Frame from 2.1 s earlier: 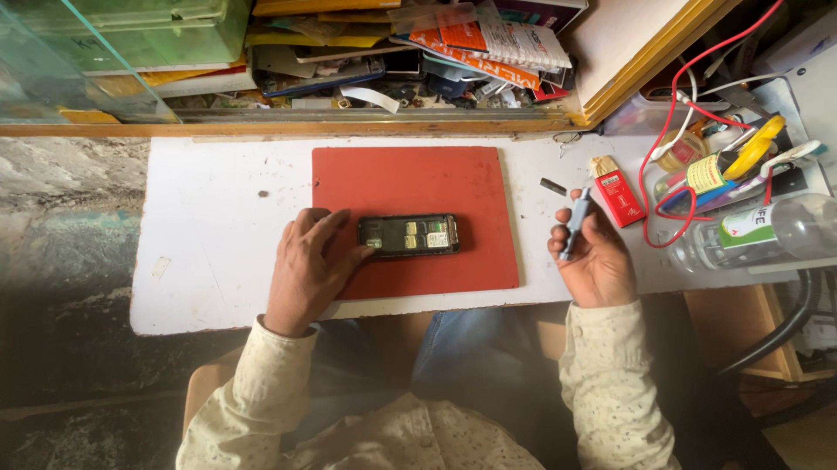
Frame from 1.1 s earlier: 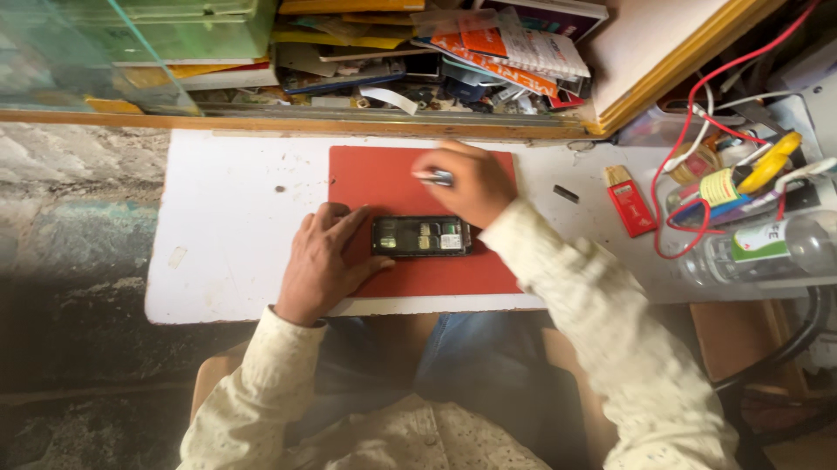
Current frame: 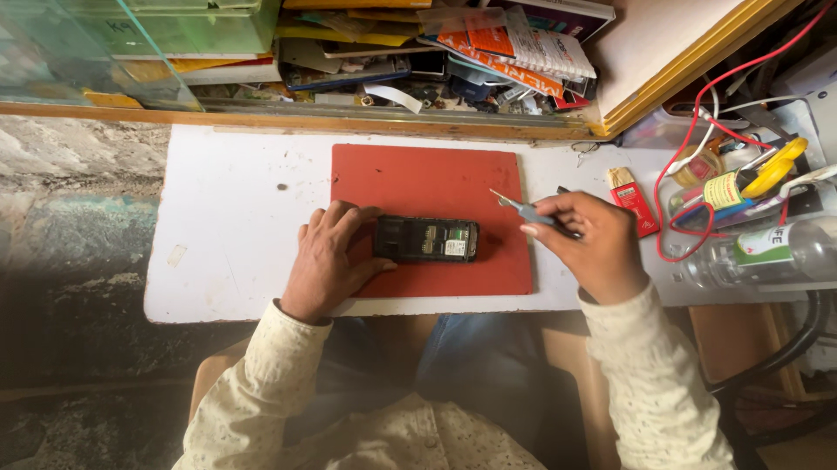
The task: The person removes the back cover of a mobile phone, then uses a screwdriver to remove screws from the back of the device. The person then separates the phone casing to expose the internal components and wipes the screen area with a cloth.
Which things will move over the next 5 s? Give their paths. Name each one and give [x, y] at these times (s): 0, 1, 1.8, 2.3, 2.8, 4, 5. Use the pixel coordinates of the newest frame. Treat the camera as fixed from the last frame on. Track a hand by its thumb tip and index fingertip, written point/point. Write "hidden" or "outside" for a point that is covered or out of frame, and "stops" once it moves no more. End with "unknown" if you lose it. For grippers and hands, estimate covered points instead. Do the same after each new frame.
grey precision screwdriver: [534, 215] [509, 223] [480, 196] [486, 195] [480, 198] [480, 194] [487, 196]
right hand: [529, 228]/[539, 206] [499, 229]/[512, 209] [464, 196]/[471, 179] [469, 195]/[486, 187] [479, 208]/[470, 195] [456, 193]/[480, 180] [473, 201]/[487, 178]

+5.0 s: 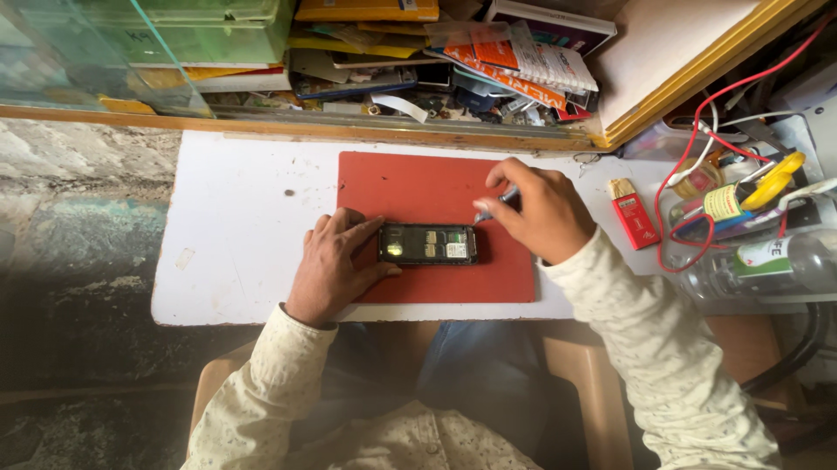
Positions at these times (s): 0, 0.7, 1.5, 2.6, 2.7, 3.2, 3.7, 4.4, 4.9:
grey precision screwdriver: [494, 204] [529, 217] [525, 232] [465, 254] [456, 250] [449, 253] [444, 246] [450, 250] [445, 255]
black mobile phone: [428, 244] [443, 252] [443, 252] [426, 249] [425, 250] [420, 249] stops
left hand: [395, 273]/[382, 219] [448, 239]/[439, 208] [378, 186]/[376, 173] [394, 275]/[385, 219] [393, 276]/[384, 219] [389, 275]/[380, 219] stops
right hand: [480, 209]/[494, 186] [523, 230]/[540, 212] [521, 243]/[538, 229] [457, 262]/[464, 248] [447, 256]/[455, 241] [437, 256]/[447, 244] [429, 253]/[443, 239] [434, 261]/[445, 242] [430, 268]/[440, 240]

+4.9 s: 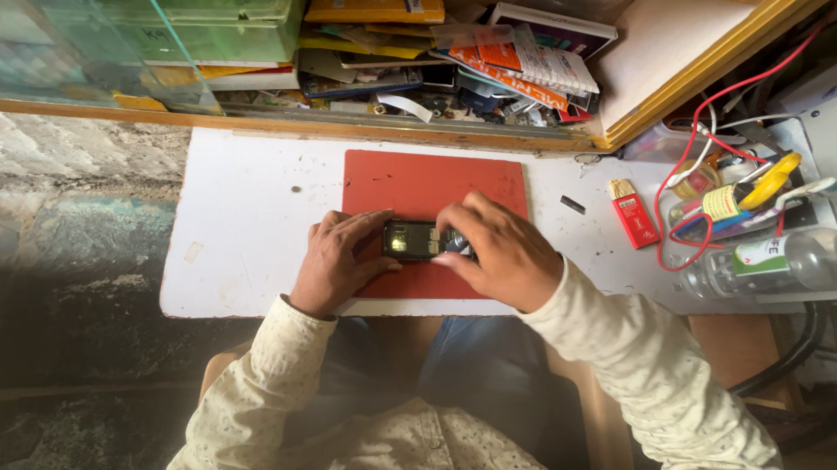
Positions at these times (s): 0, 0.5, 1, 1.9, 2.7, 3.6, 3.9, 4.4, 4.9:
grey precision screwdriver: [454, 242] [452, 247] [458, 254] [504, 235] [543, 237] [495, 241] [487, 238] [453, 200] [450, 195]
black mobile phone: [426, 240] [424, 240] [429, 241] [444, 241] [444, 241] [434, 245] [432, 245] stops
left hand: [397, 267]/[387, 212] [397, 267]/[388, 211] [399, 270]/[390, 210] [418, 220]/[418, 214] [371, 180]/[374, 173] [405, 269]/[395, 215] [405, 268]/[393, 214] [403, 270]/[385, 218] [399, 270]/[383, 217]
right hand: [439, 254]/[449, 227] [446, 255]/[443, 236] [480, 260]/[462, 253] [508, 247]/[517, 237] [540, 247]/[552, 234] [492, 247]/[503, 231] [484, 246]/[490, 223] [441, 207]/[450, 190] [440, 207]/[446, 189]

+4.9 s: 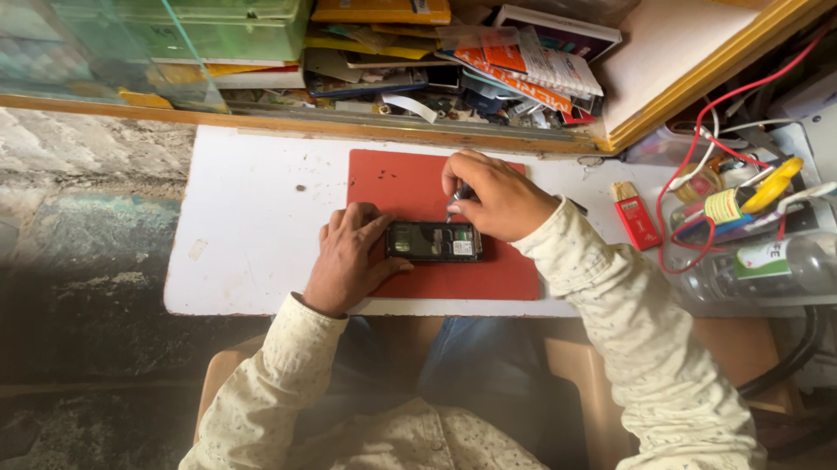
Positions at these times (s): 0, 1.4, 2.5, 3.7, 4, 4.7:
grey precision screwdriver: [459, 195] [459, 201] [457, 203] [507, 203] [532, 211] [542, 243]
left hand: [406, 269]/[391, 215] [405, 270]/[391, 217] [405, 269]/[390, 216] [448, 220]/[447, 211] [408, 184]/[401, 181] [397, 258]/[385, 208]
right hand: [449, 206]/[455, 189] [439, 205]/[450, 189] [437, 213]/[455, 186] [505, 217]/[519, 198] [528, 222]/[551, 203] [539, 248]/[573, 225]

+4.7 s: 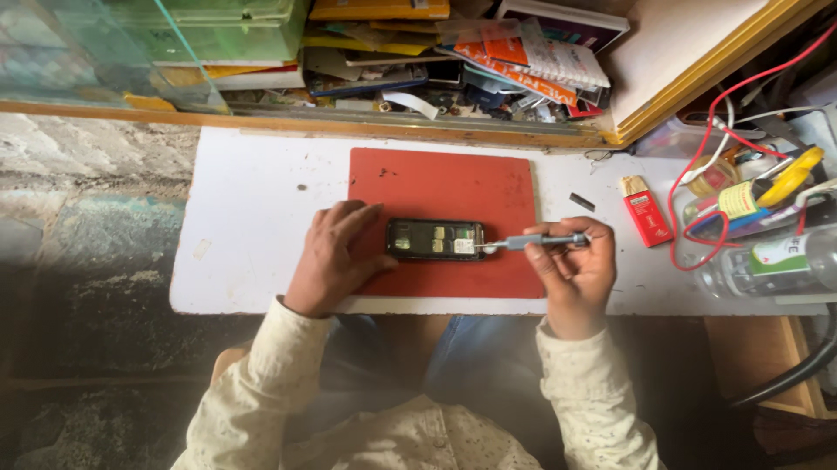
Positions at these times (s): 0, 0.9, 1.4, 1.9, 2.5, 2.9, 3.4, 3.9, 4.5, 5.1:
grey precision screwdriver: [534, 242] [409, 261] [400, 259] [382, 251] [370, 248] [367, 237] [367, 240] [373, 247] stops
black mobile phone: [434, 240] [408, 243] [393, 242] [396, 239] [375, 242] [396, 241] [400, 243] [452, 236] stops
left hand: [388, 258]/[375, 207] [374, 280]/[364, 225] [376, 273]/[366, 221] [369, 273]/[360, 224] [442, 324]/[419, 273] [444, 317]/[428, 264] [447, 322]/[429, 267] [448, 320]/[431, 265] [450, 323]/[433, 267] [448, 315]/[427, 260]
right hand: [531, 247]/[566, 223] [407, 269]/[412, 238] [390, 266]/[394, 225] [378, 261]/[373, 217] [368, 261]/[358, 215] [363, 255]/[374, 215] [357, 259]/[369, 220] [366, 263]/[367, 231] [364, 257]/[365, 228] [371, 260]/[373, 231]

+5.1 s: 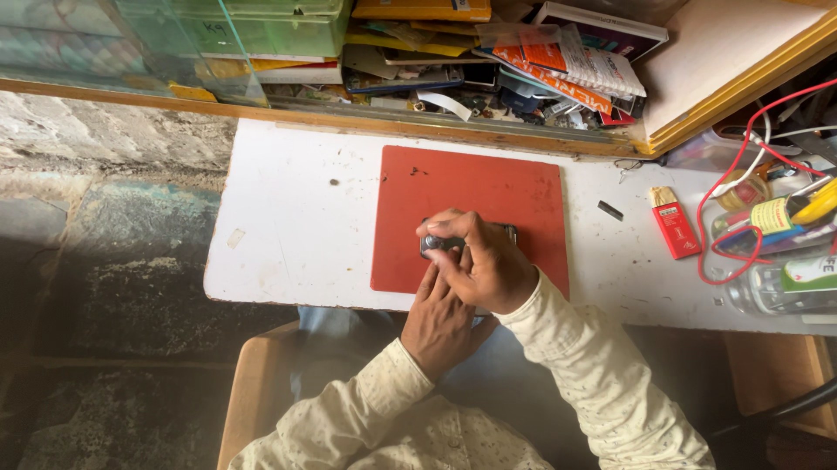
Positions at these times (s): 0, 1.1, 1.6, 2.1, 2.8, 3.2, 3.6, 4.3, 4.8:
grey precision screwdriver: [435, 243] [431, 237] [436, 237] [448, 249] [525, 204] [521, 207] [533, 207] [517, 214] [471, 208]
black mobile phone: [505, 235] hidden hidden [432, 238] [480, 246] [480, 246] [480, 246] [481, 244] [463, 244]
left hand: [494, 315]/[476, 260] [504, 320]/[483, 267] [503, 320]/[481, 272] [502, 319]/[478, 267] [486, 285]/[475, 252] [456, 202]/[454, 202] [428, 172]/[424, 169] [450, 268]/[445, 244] [447, 272]/[446, 243]
right hand: [430, 257]/[441, 228] [422, 248]/[425, 232] [420, 250]/[433, 231] [453, 256]/[446, 243] [521, 215]/[542, 199] [518, 218]/[540, 202] [531, 217]/[553, 205] [512, 222]/[528, 201] [466, 214]/[475, 195]

